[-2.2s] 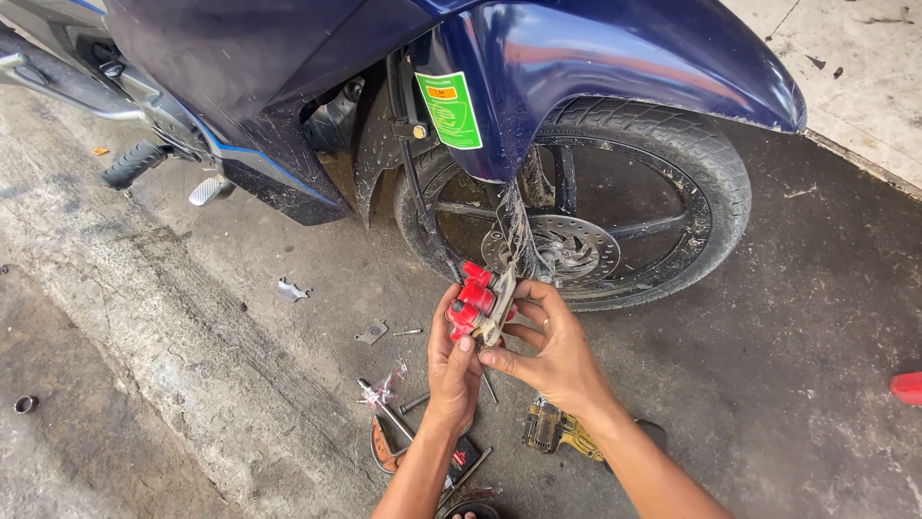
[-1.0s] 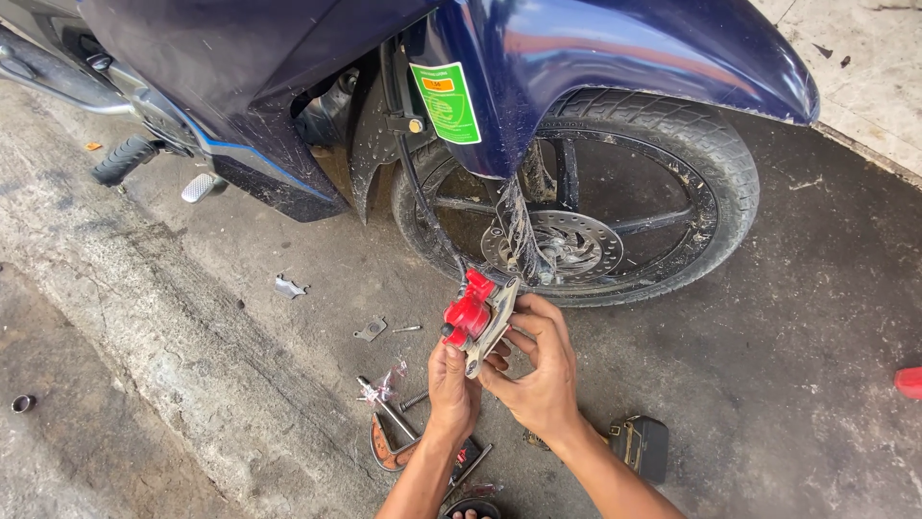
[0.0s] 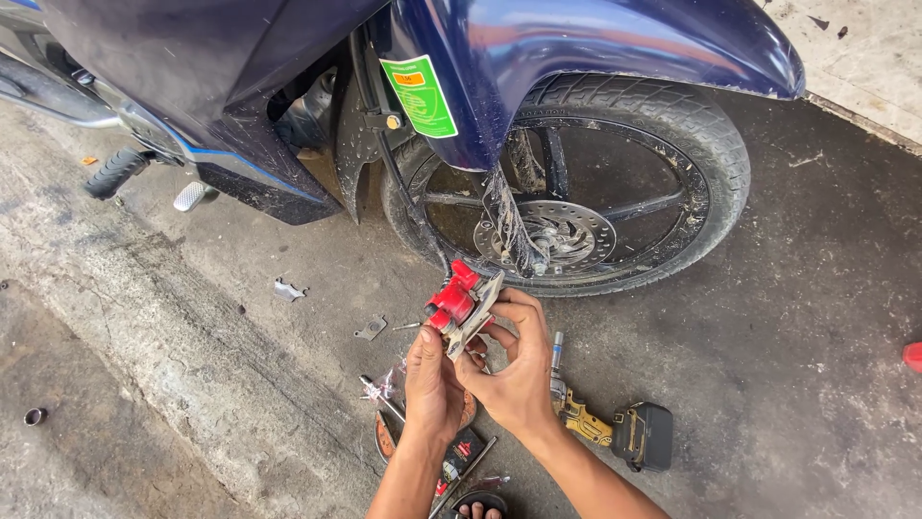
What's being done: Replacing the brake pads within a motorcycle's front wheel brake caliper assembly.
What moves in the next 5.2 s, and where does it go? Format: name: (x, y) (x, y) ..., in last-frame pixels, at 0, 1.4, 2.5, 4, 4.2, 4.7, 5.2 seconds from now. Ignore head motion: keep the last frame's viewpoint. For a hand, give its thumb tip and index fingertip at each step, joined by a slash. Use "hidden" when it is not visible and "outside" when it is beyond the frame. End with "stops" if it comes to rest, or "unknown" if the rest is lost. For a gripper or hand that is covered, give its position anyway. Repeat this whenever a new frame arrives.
red brake caliper with metal bracket: (461, 306) (436, 307) (451, 310) (473, 314) (474, 314) (468, 320) (435, 321)
left hand: (428, 330)/(454, 321) (400, 332)/(424, 332) (425, 340)/(443, 315) (445, 348)/(457, 314) (448, 347)/(449, 310) (448, 352)/(445, 307) (398, 343)/(428, 342)
right hand: (462, 354)/(484, 307) (474, 328)/(471, 304) (488, 331)/(479, 306) (480, 354)/(493, 324) (478, 351)/(493, 328) (462, 362)/(495, 327) (450, 355)/(464, 331)

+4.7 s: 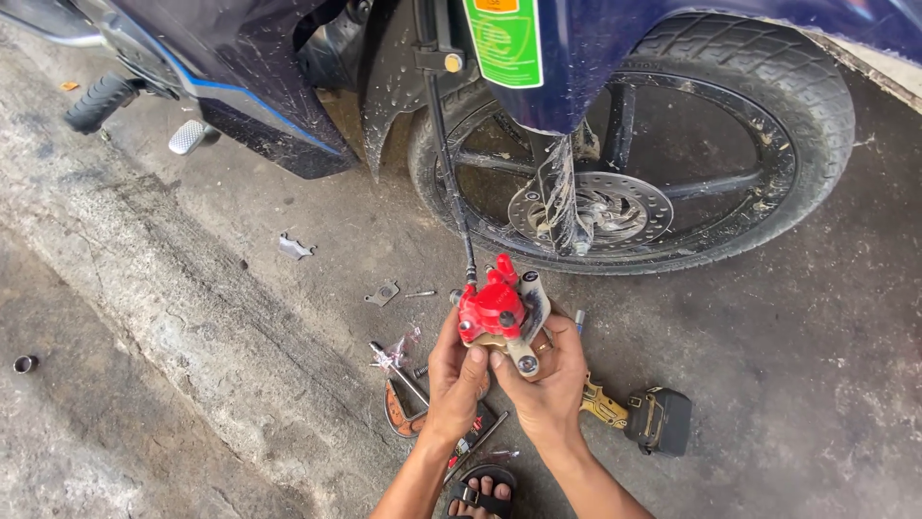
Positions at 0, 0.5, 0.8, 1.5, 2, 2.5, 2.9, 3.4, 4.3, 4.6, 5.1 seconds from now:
red brake caliper with metal bracket: (500, 311) (465, 312) (467, 314) (434, 308) (439, 306) (479, 317) (478, 318) (497, 317) (471, 316) (484, 317) (507, 328)
left hand: (480, 349)/(474, 294) (420, 332)/(452, 332) (423, 334)/(455, 335) (406, 332)/(444, 337) (413, 334)/(459, 335) (432, 341)/(461, 355) (438, 351)/(469, 336) (476, 360)/(455, 310) (444, 335)/(437, 298) (463, 342)/(459, 311) (483, 355)/(470, 313)
right hand: (491, 357)/(529, 319) (484, 354)/(501, 328) (493, 353)/(504, 331) (502, 365)/(510, 329) (532, 331)/(529, 280) (532, 329)/(506, 307) (522, 332)/(518, 298) (541, 351)/(527, 328) (516, 324)/(505, 311) (515, 318)/(504, 304) (535, 313)/(525, 314)

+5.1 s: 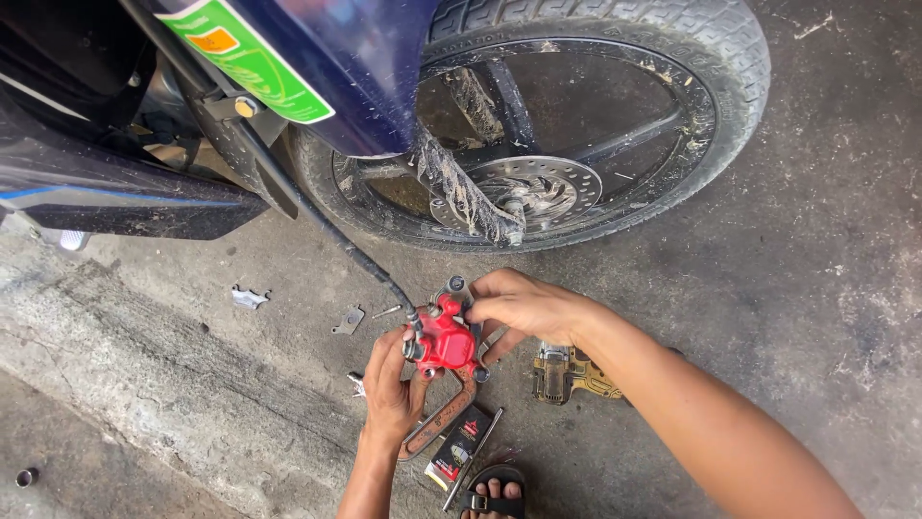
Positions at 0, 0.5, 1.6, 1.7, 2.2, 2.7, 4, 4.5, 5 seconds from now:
red brake caliper with metal bracket: (447, 339) (392, 320) (422, 321) (424, 321) (387, 320) (378, 338) (414, 343) (374, 361) (342, 365)
grooved brake pad with dark backing: hidden hidden hidden hidden (537, 297) (459, 290) hidden hidden hidden
grooved brake pad with gold backing: hidden hidden hidden hidden hidden hidden (408, 381) (380, 383) (347, 386)
left hand: (433, 371)/(407, 333) (369, 366)/(371, 317) (405, 367)/(401, 342) (406, 367)/(403, 338) (363, 370)/(385, 332) (359, 378)/(387, 338) (391, 405)/(400, 344) (349, 417)/(384, 366) (343, 401)/(364, 374)
right hand: (468, 318)/(458, 322) (453, 332)/(443, 328) (431, 381)/(460, 325) (436, 381)/(458, 322) (487, 313)/(494, 275) (415, 332)/(396, 313) (461, 335)/(443, 322) (406, 377)/(393, 345) (371, 387)/(350, 353)

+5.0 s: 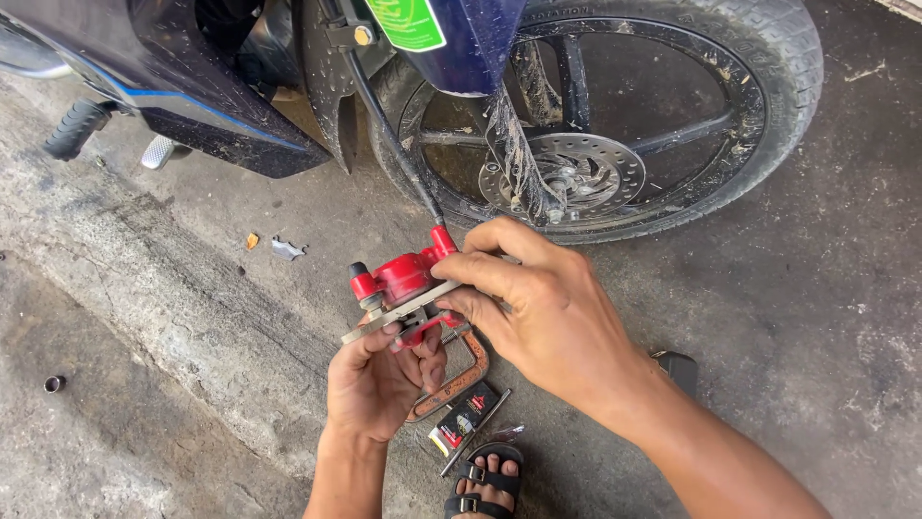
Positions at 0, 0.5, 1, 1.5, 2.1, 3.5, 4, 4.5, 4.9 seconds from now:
red brake caliper with metal bracket: (409, 290) (396, 270) (396, 251) (403, 256) (410, 264) (407, 261) (406, 266) (407, 273) (408, 279)
grooved brake pad with dark backing: hidden hidden (485, 290) (476, 284) (472, 300) (465, 295) (464, 300) (469, 309) (474, 317)
grooved brake pad with gold backing: (414, 305) (386, 294) (398, 271) (404, 274) (409, 284) (407, 281) (404, 285) (407, 292) (405, 306)
left hand: (395, 331)/(414, 314) (377, 317)/(399, 304) (381, 307)/(402, 311) (391, 306)/(414, 318) (400, 312)/(409, 319) (368, 303)/(421, 315) (357, 308)/(417, 317) (364, 320)/(397, 300) (368, 323)/(366, 314)
right hand: (445, 297)/(433, 266) (433, 310)/(447, 265) (450, 285)/(424, 283) (453, 296)/(427, 284) (454, 309)/(423, 293) (456, 299)/(411, 284) stops

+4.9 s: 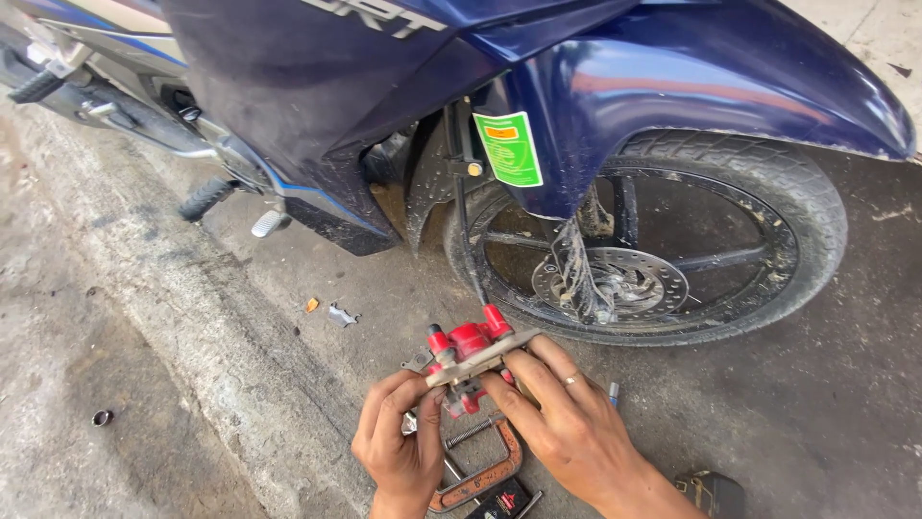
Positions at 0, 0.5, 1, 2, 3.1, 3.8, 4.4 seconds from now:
red brake caliper with metal bracket: (473, 355) (478, 368) (475, 369) (473, 374) (468, 378) (464, 373) (462, 374)
grooved brake pad with dark backing: (528, 396) (531, 405) (518, 405) (517, 410) (511, 411) (518, 403) (510, 392)
grooved brake pad with gold backing: (464, 379) (460, 395) (452, 396) (448, 401) hidden (442, 401) (437, 405)
left hand: (431, 390)/(428, 382) (445, 403)/(438, 405) (456, 408)/(436, 392) (444, 409)/(427, 388) (462, 406)/(456, 363) (461, 400)/(450, 352) (457, 407)/(449, 351)
right hand: (504, 389)/(480, 364) (502, 397)/(484, 386) (489, 403)/(473, 387) (496, 400)/(471, 390) (492, 406)/(468, 396) (474, 387)/(472, 392) (467, 401)/(475, 391)

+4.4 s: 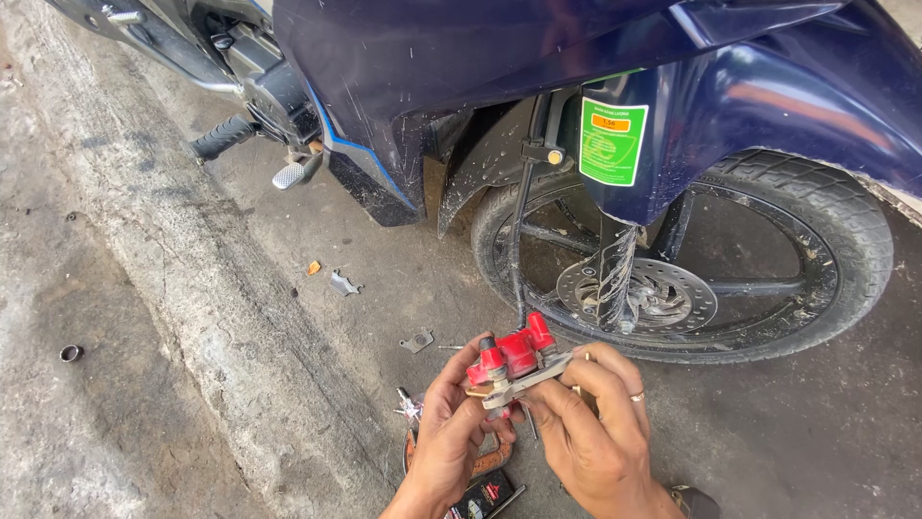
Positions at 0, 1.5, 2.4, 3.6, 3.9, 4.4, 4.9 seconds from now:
grooved brake pad with dark backing: (579, 392) (598, 403) (605, 395) (595, 372) (602, 376) (582, 394) (578, 374)
left hand: (500, 396)/(491, 339) (462, 388)/(488, 339) (473, 382)/(495, 337) (472, 381)/(487, 335) (470, 380)/(487, 335) (453, 378)/(469, 351) (471, 378)/(490, 335)
right hand: (533, 394)/(539, 385) (535, 386)/(541, 379) (540, 387)/(548, 373) (543, 380)/(548, 368) (542, 379)/(546, 370) (538, 383)/(579, 350) (540, 374)/(569, 340)

